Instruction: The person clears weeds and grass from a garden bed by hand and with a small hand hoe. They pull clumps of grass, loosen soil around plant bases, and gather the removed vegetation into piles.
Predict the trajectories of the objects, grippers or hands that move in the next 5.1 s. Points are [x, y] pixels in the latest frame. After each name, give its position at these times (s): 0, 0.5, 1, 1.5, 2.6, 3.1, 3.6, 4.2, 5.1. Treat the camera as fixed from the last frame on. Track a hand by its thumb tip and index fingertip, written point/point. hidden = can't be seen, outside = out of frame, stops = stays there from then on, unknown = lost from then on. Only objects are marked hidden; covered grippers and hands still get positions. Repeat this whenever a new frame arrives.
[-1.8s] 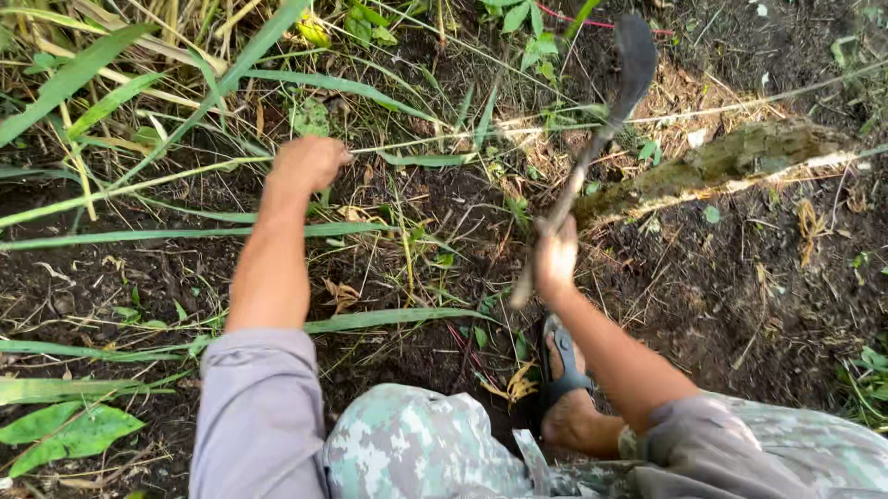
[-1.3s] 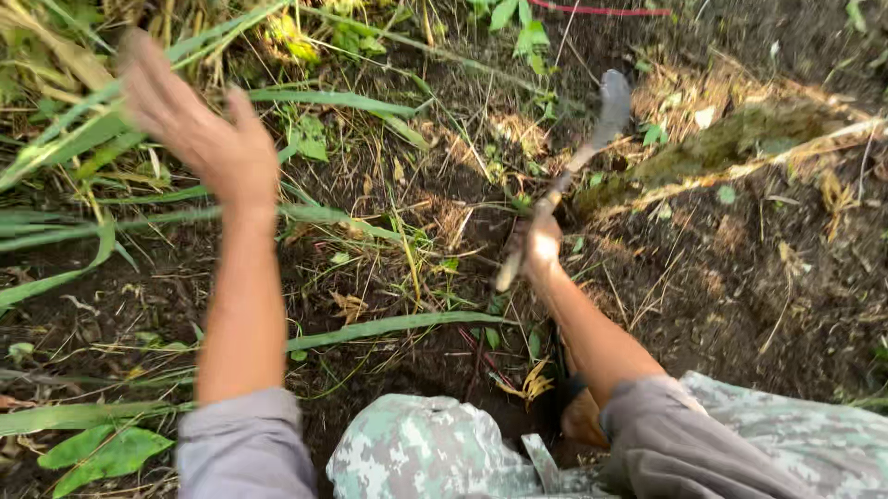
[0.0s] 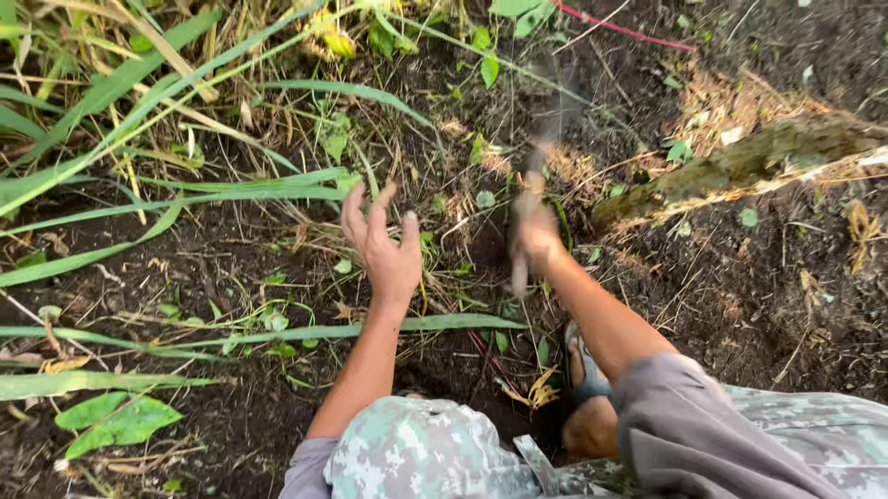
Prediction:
curved sickle with wooden handle: [536, 173] [519, 178] [495, 143] [494, 145] [511, 132] [462, 126] [485, 181] [482, 130] [474, 165]
left hand: [412, 216]/[393, 189] [438, 213]/[426, 191] [444, 219]/[431, 197] [434, 220]/[419, 198] [406, 241]/[378, 212] [404, 248]/[360, 218] [408, 245]/[356, 218] [410, 255]/[365, 235] [415, 265]/[366, 241]
right hand: [518, 219]/[516, 226] [517, 213]/[518, 229] [489, 182]/[494, 198] [486, 182]/[495, 175] [473, 173]/[475, 181] [467, 182]/[474, 172] [487, 218]/[493, 215] [472, 196]/[480, 203] [475, 215]/[487, 193]

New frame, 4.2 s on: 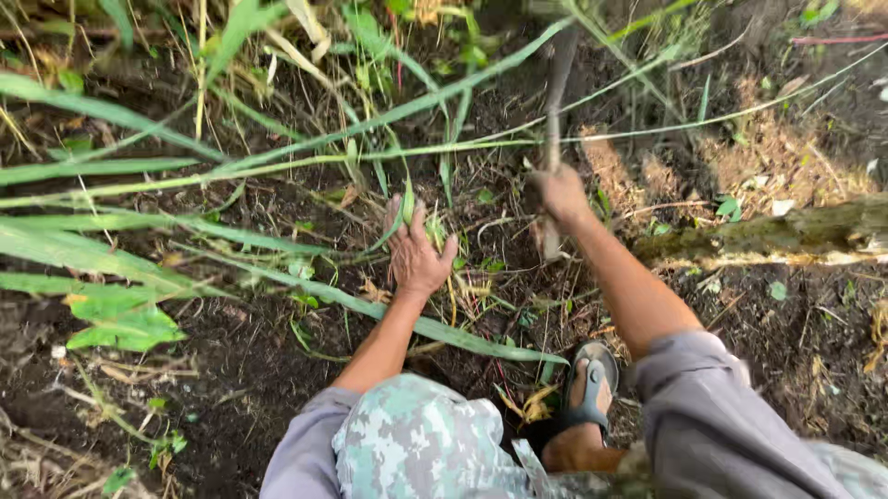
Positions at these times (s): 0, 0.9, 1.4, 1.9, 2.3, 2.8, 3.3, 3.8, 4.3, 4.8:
curved sickle with wooden handle: [552, 136] [533, 168] [564, 139] [669, 88] stops
bundle of pulled grass and leafy weeds: hidden [388, 37] [388, 37] [388, 37] [382, 2] [423, 230] [421, 97] [387, 150] [391, 208] [331, 192]
left hand: [455, 237]/[419, 204] [460, 247]/[420, 210] [459, 243]/[421, 205] [368, 251]/[311, 247] [372, 254]/[325, 238] [377, 259]/[326, 243] [356, 251]/[301, 259] [353, 201]/[329, 163] [278, 249]/[262, 245] [326, 213]/[263, 197]
right hand: [530, 196]/[534, 206] [529, 216]/[544, 197] [543, 182]/[551, 190] [444, 55]/[518, 25] [408, 66]/[422, 61] [476, 262]/[454, 252] [432, 142]/[445, 112] [441, 232]/[437, 200] [448, 213]/[450, 158] [394, 226]/[386, 168]

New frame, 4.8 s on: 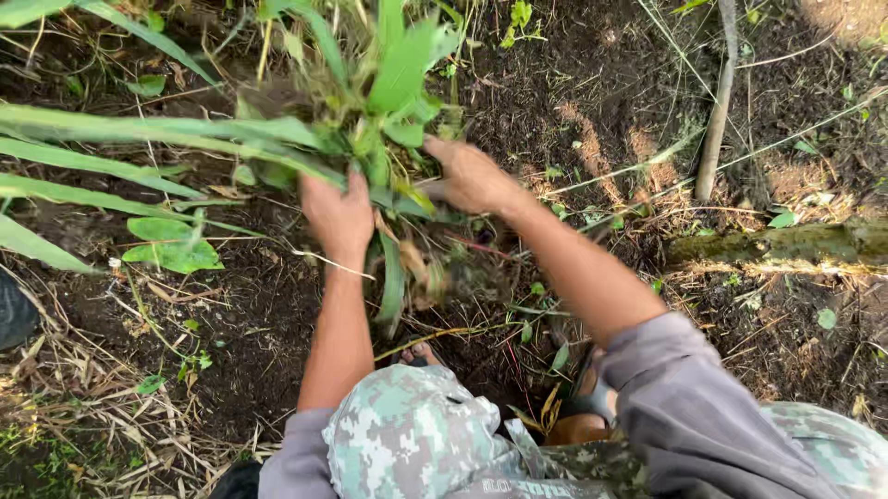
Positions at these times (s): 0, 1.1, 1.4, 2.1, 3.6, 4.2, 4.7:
bundle of pulled grass and leafy weeds: [368, 132] [379, 122] [372, 130] [418, 171] [330, 133] [378, 236] [312, 200]
left hand: [361, 165]/[305, 143] [374, 150]/[312, 120] [370, 162]/[308, 130] [421, 233]/[383, 200] [386, 247]/[379, 242] [248, 195]/[258, 195] [211, 255]/[224, 243]
right hand: [424, 187]/[423, 128] [532, 325]/[495, 292] [587, 180]/[587, 186] [485, 146]/[509, 107] [373, 145]/[372, 134] [446, 243]/[442, 243] [319, 176]/[316, 168]

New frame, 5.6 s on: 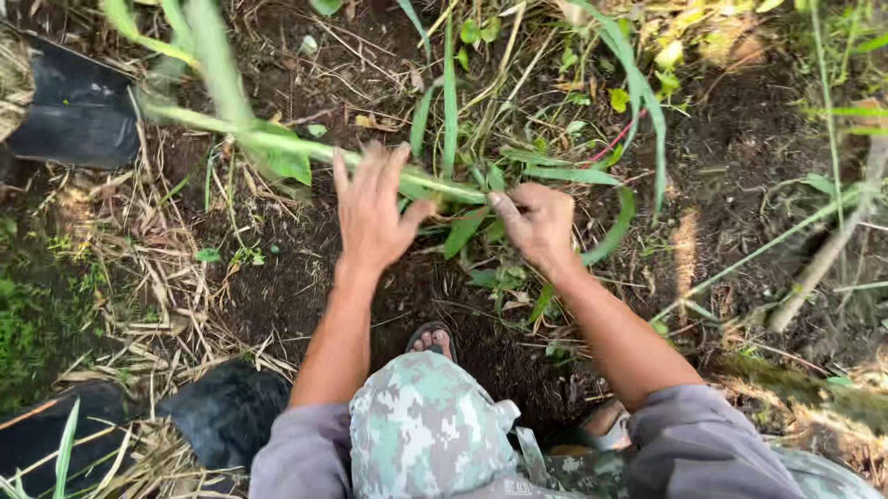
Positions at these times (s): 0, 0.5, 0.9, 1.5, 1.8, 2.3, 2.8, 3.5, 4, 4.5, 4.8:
bundle of pulled grass and leafy weeds: [479, 201] [474, 179] [416, 179] [475, 228] [461, 229] [470, 214] [420, 177] [468, 208] [434, 177] [473, 211] [427, 198]
left hand: [439, 199]/[416, 154] [431, 153]/[436, 150] [319, 101]/[332, 94] [478, 277]/[474, 229] [434, 271]/[448, 256] [471, 264]/[482, 234] [414, 188]/[429, 202] [447, 253]/[434, 245] [460, 215]/[458, 202] [476, 255]/[466, 219] [432, 213]/[431, 198]
right hand: [495, 190]/[506, 198] [472, 216]/[532, 101] [449, 218]/[462, 202] [460, 286]/[460, 248] [540, 224]/[562, 176] [508, 177]/[484, 198] [440, 317]/[439, 299] [522, 184]/[549, 169] [462, 251]/[460, 235] [548, 176]/[533, 183] [474, 229]/[485, 206]

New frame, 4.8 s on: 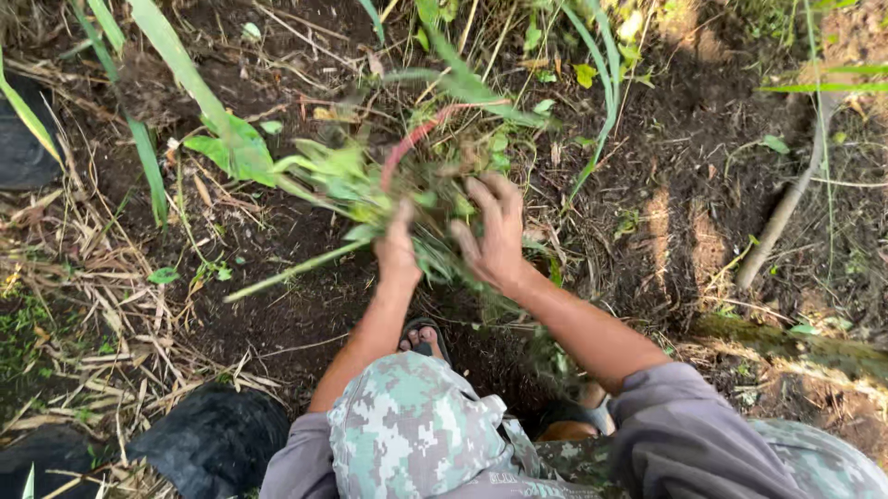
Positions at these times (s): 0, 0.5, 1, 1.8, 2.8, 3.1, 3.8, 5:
bundle of pulled grass and leafy weeds: [402, 194] [439, 182] [451, 189] [503, 247] [463, 232] [631, 177] [480, 241] [551, 248]
left hand: [409, 209]/[405, 193] [456, 222]/[455, 215] [441, 218]/[432, 199] [492, 163]/[489, 165] [443, 265]/[422, 195] [452, 265]/[407, 207] [468, 240]/[469, 226] [506, 304]/[516, 293]
right hand: [457, 222]/[466, 198] [442, 205]/[485, 150] [451, 203]/[466, 193] [439, 262]/[432, 241] [486, 238]/[501, 232] [623, 162]/[674, 153] [462, 263]/[499, 216] [551, 305]/[575, 268]

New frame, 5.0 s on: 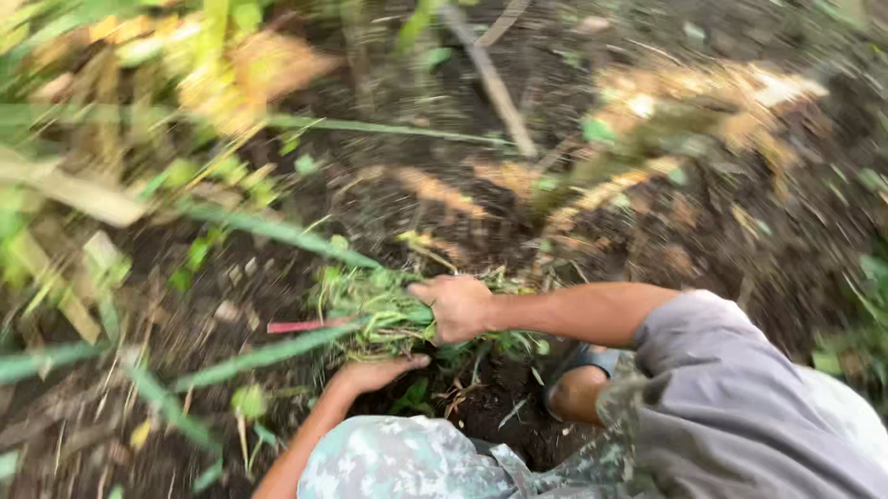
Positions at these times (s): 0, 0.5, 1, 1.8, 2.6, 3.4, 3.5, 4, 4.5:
curved sickle with wooden handle: [479, 58] [479, 58] [479, 58] [479, 58] [454, 34] [251, 239] [243, 235] [248, 224] [254, 233]
bundle of pulled grass and leafy weeds: [388, 308] [823, 182] hidden hidden hidden hidden hidden hidden hidden
left hand: [421, 357]/[422, 333] [434, 333]/[439, 313] [395, 314]/[385, 297] [262, 380]/[240, 374] [238, 308]/[233, 309] [87, 166]/[60, 142] [104, 168]/[76, 160] outside/[4, 154] [68, 188]/[71, 170]
right hand: [435, 339]/[419, 295] [750, 214]/[773, 195] unknown

